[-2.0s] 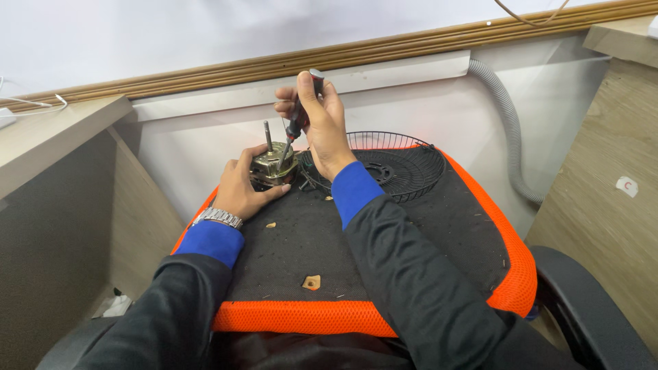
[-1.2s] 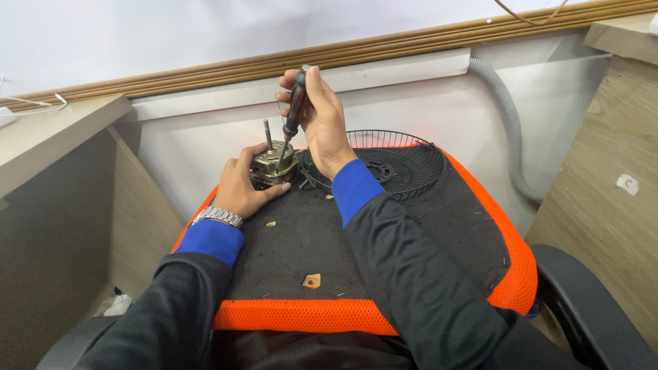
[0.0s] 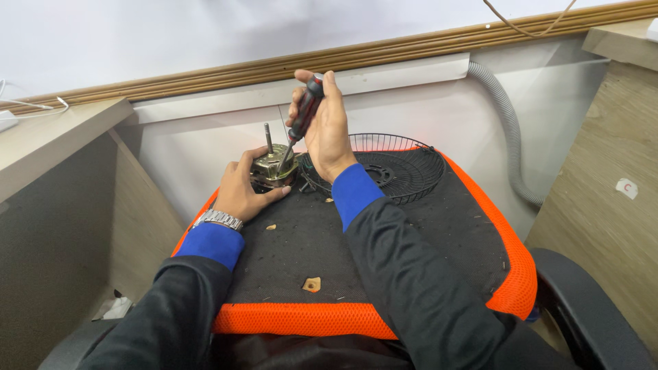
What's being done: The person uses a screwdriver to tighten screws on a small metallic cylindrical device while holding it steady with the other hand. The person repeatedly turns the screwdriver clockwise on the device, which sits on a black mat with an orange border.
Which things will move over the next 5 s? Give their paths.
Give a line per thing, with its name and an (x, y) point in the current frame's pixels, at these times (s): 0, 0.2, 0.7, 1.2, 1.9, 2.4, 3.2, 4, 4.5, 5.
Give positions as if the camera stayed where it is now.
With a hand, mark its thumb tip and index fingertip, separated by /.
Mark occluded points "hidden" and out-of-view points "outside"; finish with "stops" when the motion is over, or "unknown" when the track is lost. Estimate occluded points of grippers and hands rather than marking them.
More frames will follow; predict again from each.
right hand: (331, 73)/(298, 77) (306, 80)/(294, 79) (315, 78)/(298, 82) (306, 81)/(292, 78) (303, 79)/(300, 87) (313, 81)/(297, 84) (329, 77)/(293, 79) (318, 72)/(295, 86) (322, 76)/(299, 93) (322, 80)/(295, 92)

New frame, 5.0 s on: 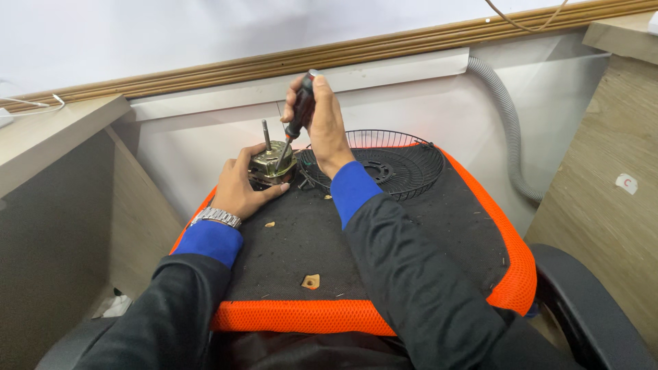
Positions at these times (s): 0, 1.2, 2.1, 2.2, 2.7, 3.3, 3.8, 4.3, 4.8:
right hand: (321, 75)/(293, 87) (289, 98)/(305, 58) (288, 91)/(305, 54) (298, 89)/(309, 45) (296, 92)/(308, 50) (280, 90)/(292, 56) (288, 94)/(296, 51) stops

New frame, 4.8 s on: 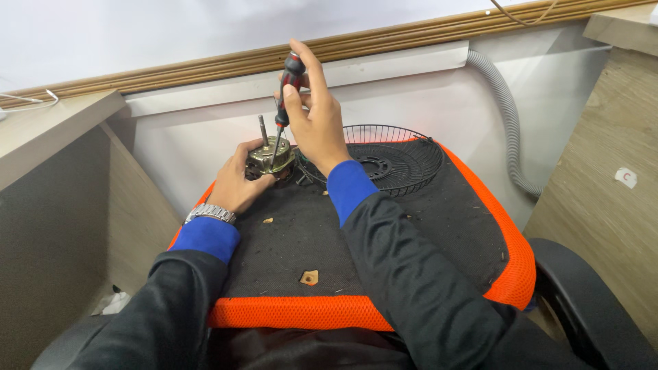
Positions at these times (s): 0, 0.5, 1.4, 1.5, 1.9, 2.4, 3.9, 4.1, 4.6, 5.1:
left hand: (274, 178)/(259, 141) (284, 187)/(257, 140) stops

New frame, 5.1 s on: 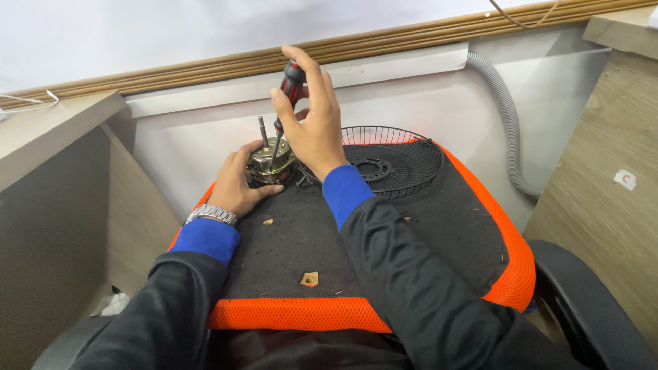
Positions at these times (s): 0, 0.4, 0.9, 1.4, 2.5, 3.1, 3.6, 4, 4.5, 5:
right hand: (280, 97)/(289, 55) (279, 100)/(291, 57) (287, 78)/(293, 43) (294, 81)/(302, 38) (285, 85)/(299, 43) (290, 88)/(304, 46) (281, 98)/(295, 54) (286, 100)/(300, 58) (281, 95)/(294, 53) (294, 84)/(305, 45)

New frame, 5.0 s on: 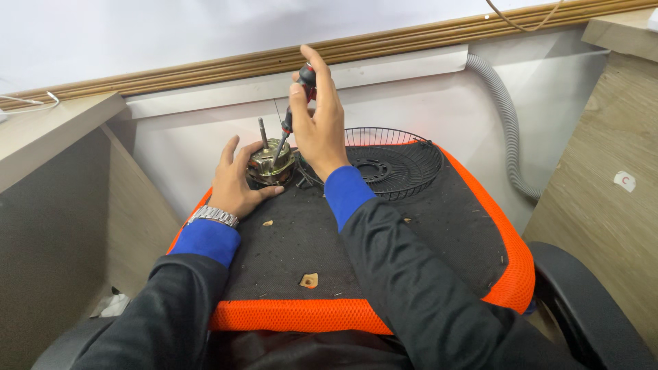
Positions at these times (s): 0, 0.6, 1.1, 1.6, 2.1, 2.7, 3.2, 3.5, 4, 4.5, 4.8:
right hand: (293, 85)/(305, 46) (280, 95)/(287, 49) (280, 99)/(294, 54) (284, 93)/(301, 55) (288, 81)/(303, 47) (291, 93)/(301, 48) (283, 98)/(296, 59) (285, 92)/(299, 46) (280, 99)/(297, 59) (284, 91)/(300, 75) (316, 75)/(302, 74)

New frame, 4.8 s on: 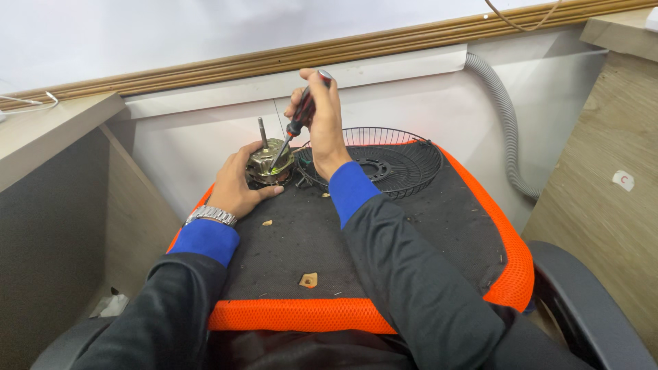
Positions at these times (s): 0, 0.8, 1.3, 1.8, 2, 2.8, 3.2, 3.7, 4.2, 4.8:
right hand: (316, 74)/(302, 73) (281, 103)/(282, 82) (308, 70)/(279, 89) (300, 73)/(285, 76) (308, 72)/(285, 79) (313, 73)/(290, 79) (298, 75)/(292, 85) (293, 72)/(290, 91) (303, 68)/(293, 85) (322, 69)/(288, 77)

